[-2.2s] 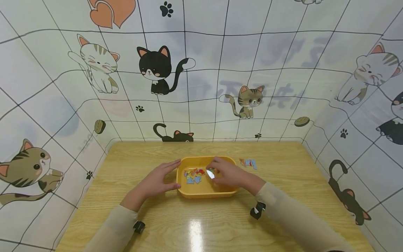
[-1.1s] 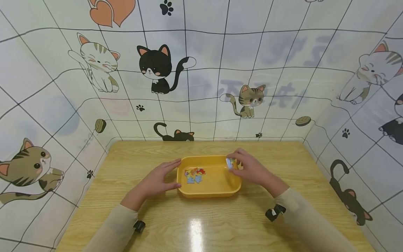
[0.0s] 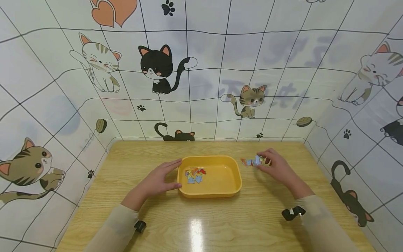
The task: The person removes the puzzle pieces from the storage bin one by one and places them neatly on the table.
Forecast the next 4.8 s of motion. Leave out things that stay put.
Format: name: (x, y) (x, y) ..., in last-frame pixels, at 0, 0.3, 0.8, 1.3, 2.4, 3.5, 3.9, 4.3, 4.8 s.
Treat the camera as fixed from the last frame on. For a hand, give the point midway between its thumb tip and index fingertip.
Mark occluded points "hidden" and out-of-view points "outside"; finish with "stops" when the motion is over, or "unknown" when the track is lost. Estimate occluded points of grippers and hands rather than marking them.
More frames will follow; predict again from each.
right hand: (260, 161) (264, 161) (264, 162) (262, 163) (262, 163) (256, 160) (243, 162) (228, 169) (213, 175)

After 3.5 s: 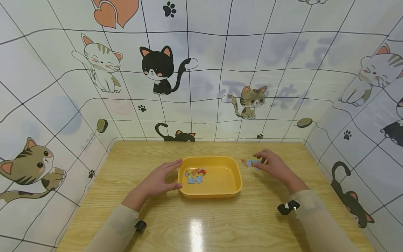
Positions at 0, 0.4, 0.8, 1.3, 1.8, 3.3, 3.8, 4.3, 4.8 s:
light blue puzzle piece: (200, 180) (200, 180) (200, 180) (200, 180) (200, 180) (199, 179) (200, 180) (206, 173) (216, 170)
right hand: (256, 161) (243, 162) (228, 170) (213, 175) (203, 180) (198, 181) (200, 182) (207, 175) (217, 171)

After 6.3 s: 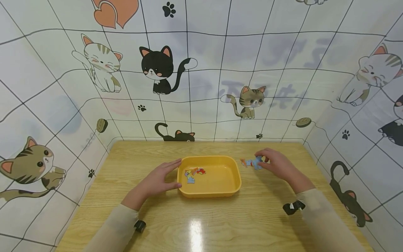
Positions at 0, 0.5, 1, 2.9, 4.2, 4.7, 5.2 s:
light blue puzzle piece: (259, 160) (266, 161) (268, 163) (268, 164) hidden (268, 165) (268, 165)
right hand: (259, 161) (267, 162) (270, 163) (269, 165) (249, 159) (230, 164) (215, 170)

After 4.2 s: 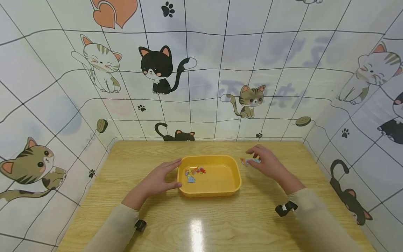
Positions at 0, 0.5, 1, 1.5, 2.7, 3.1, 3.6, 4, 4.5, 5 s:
red puzzle piece: (202, 171) (202, 171) (202, 171) (202, 171) (203, 172) (203, 172) (203, 173) (203, 174) (207, 172) (211, 170)
right hand: (249, 158) (230, 164) (215, 169) (208, 171) (204, 174) (205, 175) (205, 176) (206, 176) (208, 173) (212, 172)

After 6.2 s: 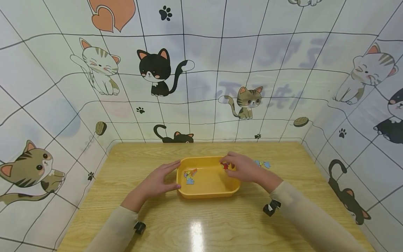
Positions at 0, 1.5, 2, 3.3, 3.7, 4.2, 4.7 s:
red puzzle piece: (225, 166) (260, 161) (271, 162) (275, 164) (275, 164) hidden hidden
right hand: (225, 168) (260, 162) (270, 162) (275, 165) (275, 164) (262, 159) (246, 159)

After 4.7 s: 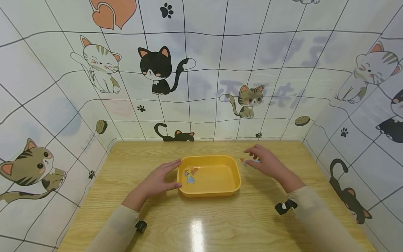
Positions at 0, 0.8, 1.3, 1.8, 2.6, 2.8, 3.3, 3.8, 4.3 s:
orange-pink puzzle piece: (195, 170) (195, 170) (195, 170) (195, 170) (195, 172) (196, 173) (197, 174) (199, 175) (207, 172)
right hand: (247, 158) (217, 167) (204, 171) (198, 174) (198, 178) (198, 178) (199, 177) (203, 177) (210, 173)

